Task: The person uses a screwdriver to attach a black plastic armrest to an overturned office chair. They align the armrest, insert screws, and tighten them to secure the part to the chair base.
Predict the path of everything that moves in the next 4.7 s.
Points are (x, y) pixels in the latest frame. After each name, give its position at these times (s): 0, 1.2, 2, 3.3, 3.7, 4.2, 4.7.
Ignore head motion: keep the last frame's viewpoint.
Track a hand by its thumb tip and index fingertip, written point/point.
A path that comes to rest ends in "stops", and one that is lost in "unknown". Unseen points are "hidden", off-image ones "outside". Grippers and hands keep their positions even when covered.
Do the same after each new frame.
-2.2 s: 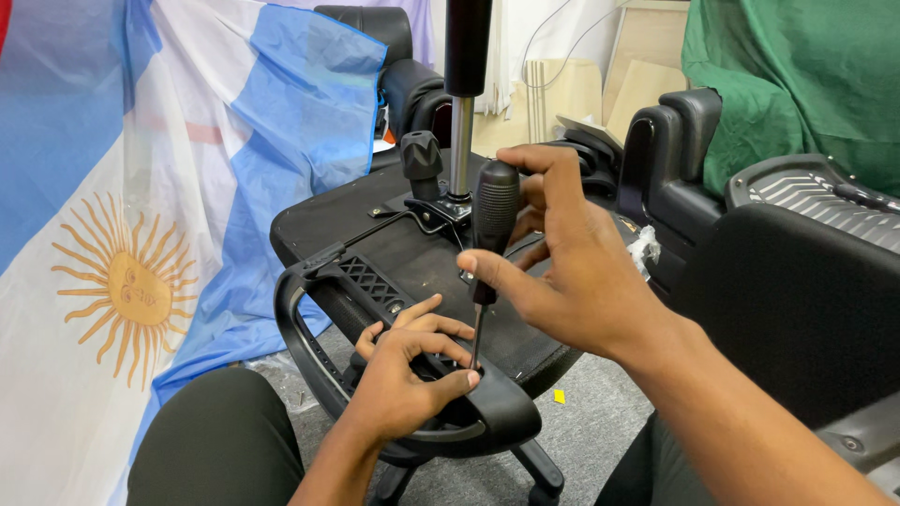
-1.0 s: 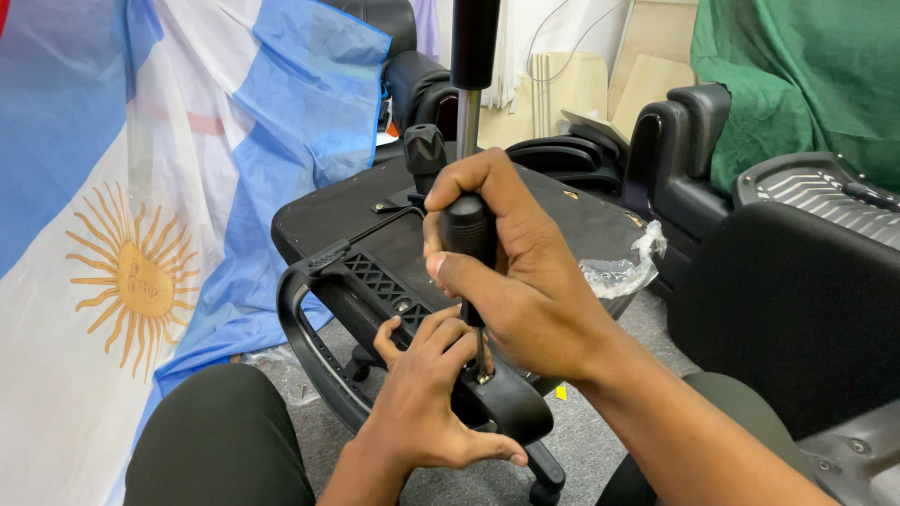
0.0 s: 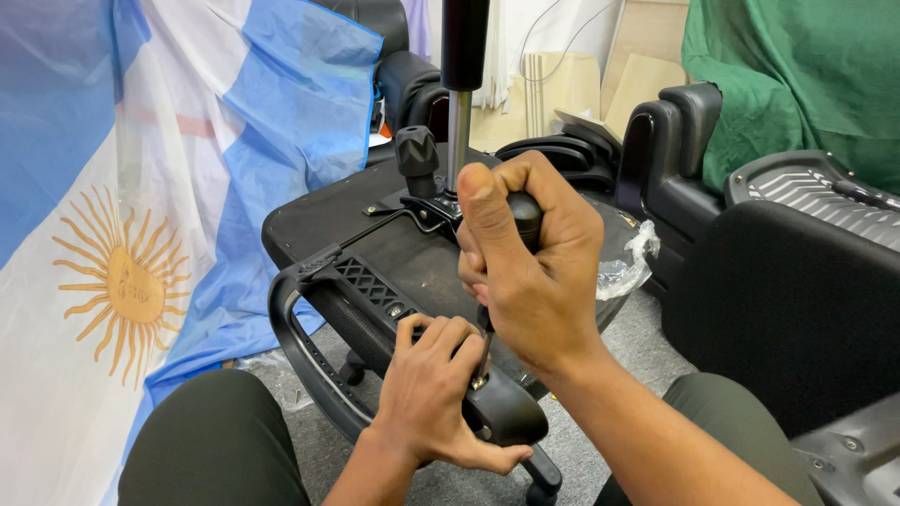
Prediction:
black-handled screwdriver: (498, 278) (471, 274) (466, 266) (456, 269) (454, 267) (453, 271) (471, 265)
left hand: (527, 453)/(467, 376) (514, 452)/(455, 375) (510, 454)/(457, 376) (509, 450)/(457, 372) (509, 449)/(458, 371) (511, 451)/(459, 373) (511, 439)/(457, 372)
right hand: (471, 185)/(482, 221) (457, 185)/(453, 221) (469, 185)/(433, 177) (444, 219)/(425, 169) (441, 216)/(420, 159) (434, 229)/(416, 170) (460, 211)/(444, 165)

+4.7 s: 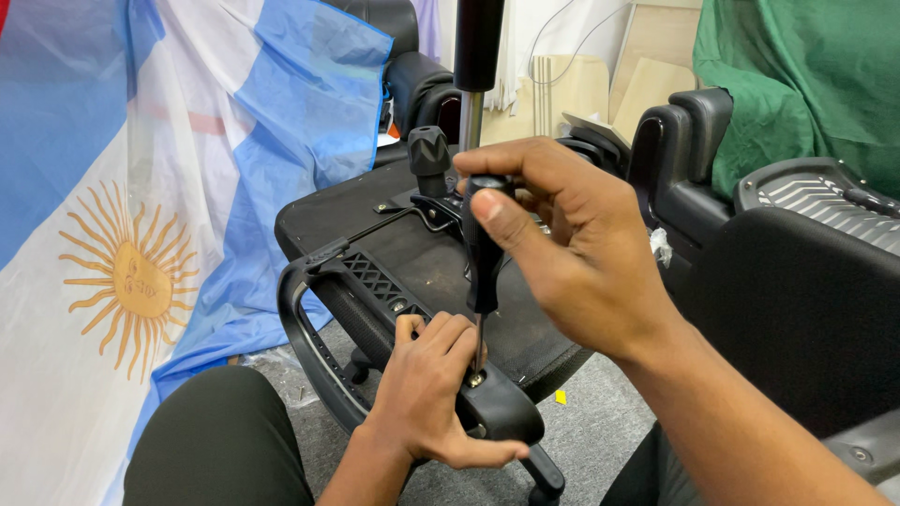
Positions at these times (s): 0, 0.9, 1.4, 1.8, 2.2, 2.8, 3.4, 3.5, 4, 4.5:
left hand: (518, 442)/(465, 373) (473, 389)/(466, 380) (480, 382)/(472, 372) (481, 378)/(472, 378) (487, 383)/(480, 382) (480, 381)/(470, 373) (463, 380)/(473, 374) stops
right hand: (474, 213)/(459, 167) (465, 221)/(445, 170) (467, 220)/(458, 173) (472, 216)/(456, 175) (476, 214)/(451, 189) (483, 208)/(456, 171) (481, 223)/(458, 156) (480, 220)/(455, 155) (475, 216)/(459, 153) (480, 225)/(462, 159)

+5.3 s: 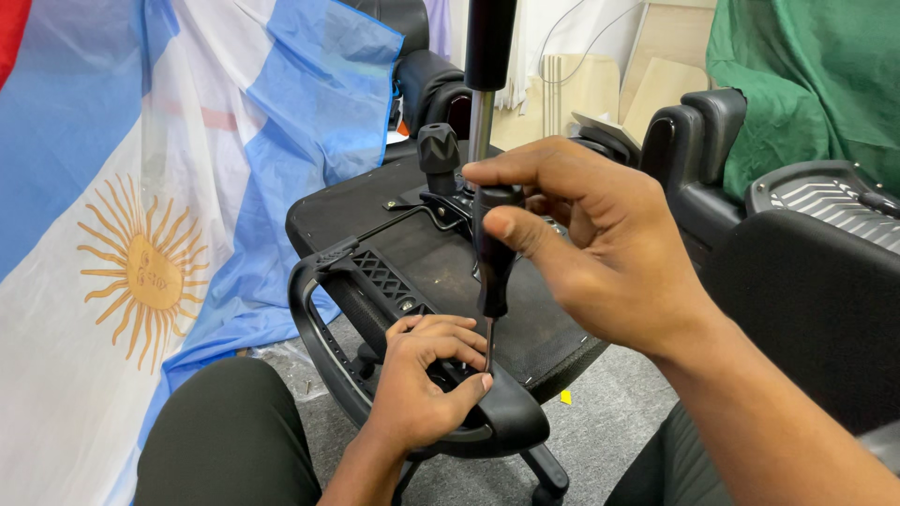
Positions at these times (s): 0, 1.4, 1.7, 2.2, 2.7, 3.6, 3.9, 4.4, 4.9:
right hand: (489, 223)/(470, 172) (491, 226)/(476, 167) (493, 227)/(478, 161) (486, 222)/(478, 160) (482, 236)/(472, 174) (503, 223)/(488, 174) (502, 224)/(491, 160) (478, 253)/(463, 170) (498, 242)/(482, 178)

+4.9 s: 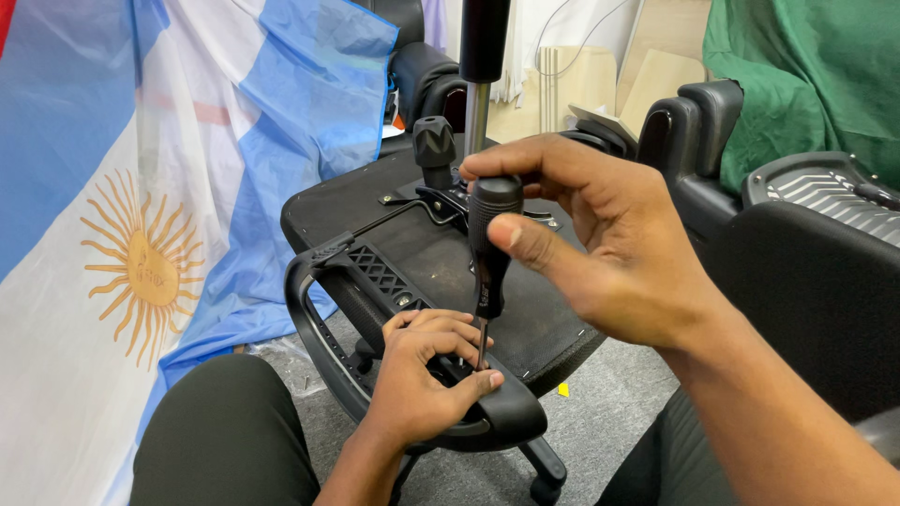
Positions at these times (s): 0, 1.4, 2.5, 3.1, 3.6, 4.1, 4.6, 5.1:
right hand: (492, 236)/(475, 171) (479, 243)/(461, 172) (480, 242)/(457, 166) (479, 246)/(452, 171) (491, 237)/(463, 175) (491, 235)/(463, 173) (491, 227)/(465, 174) (498, 230)/(471, 169)

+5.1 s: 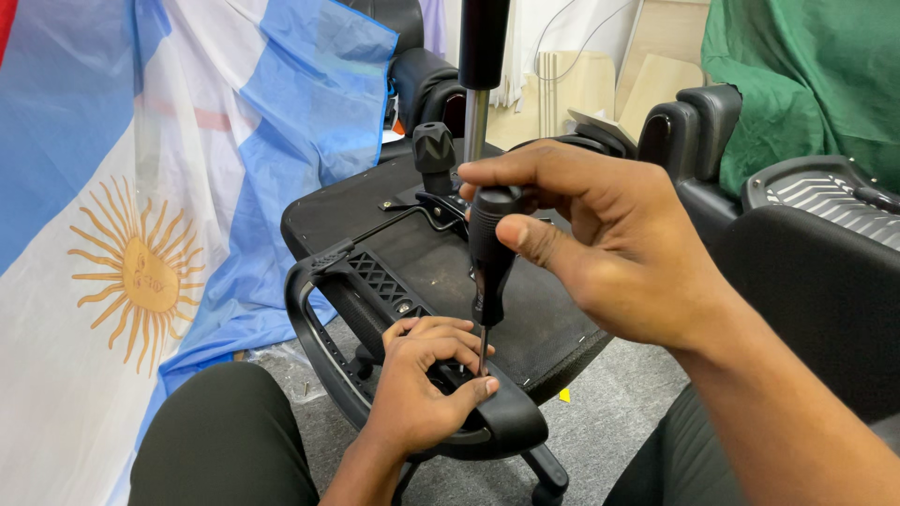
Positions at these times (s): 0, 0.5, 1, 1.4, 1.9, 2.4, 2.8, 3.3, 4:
right hand: (496, 238)/(469, 177) (483, 247)/(462, 190) (484, 240)/(470, 183) (487, 235)/(471, 170) (483, 252)/(463, 185) (485, 250)/(466, 186) (488, 258)/(462, 190) (491, 253)/(464, 194) (491, 251)/(464, 183)

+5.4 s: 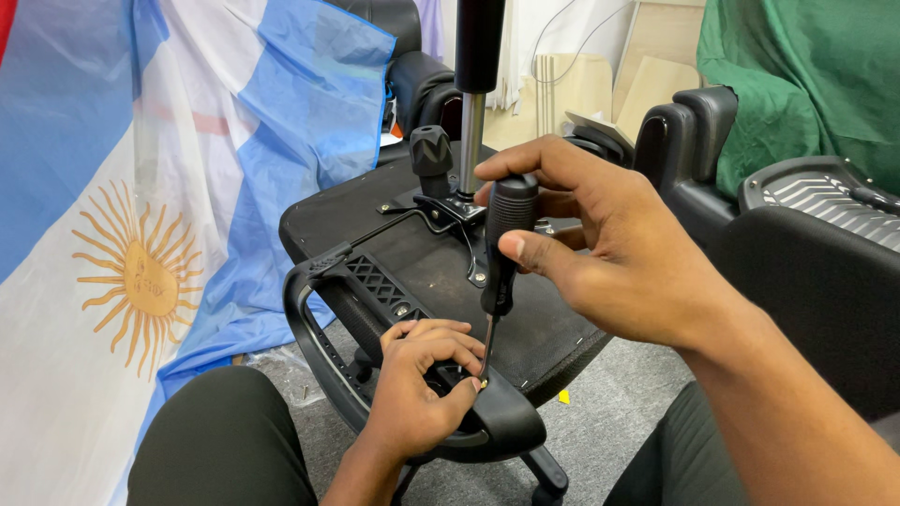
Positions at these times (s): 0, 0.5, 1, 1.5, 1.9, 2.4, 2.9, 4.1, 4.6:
black-handled screwdriver: (502, 267) (504, 271) (496, 268) (490, 273) (489, 277) (492, 271) (494, 274) (470, 293) (467, 298)
right hand: (496, 245)/(481, 181) (500, 247)/(481, 181) (497, 233)/(472, 171) (489, 244)/(463, 176) (491, 257)/(464, 187) (494, 239)/(465, 177) (491, 248)/(470, 181) (501, 329)/(524, 306) (504, 328)/(509, 299)

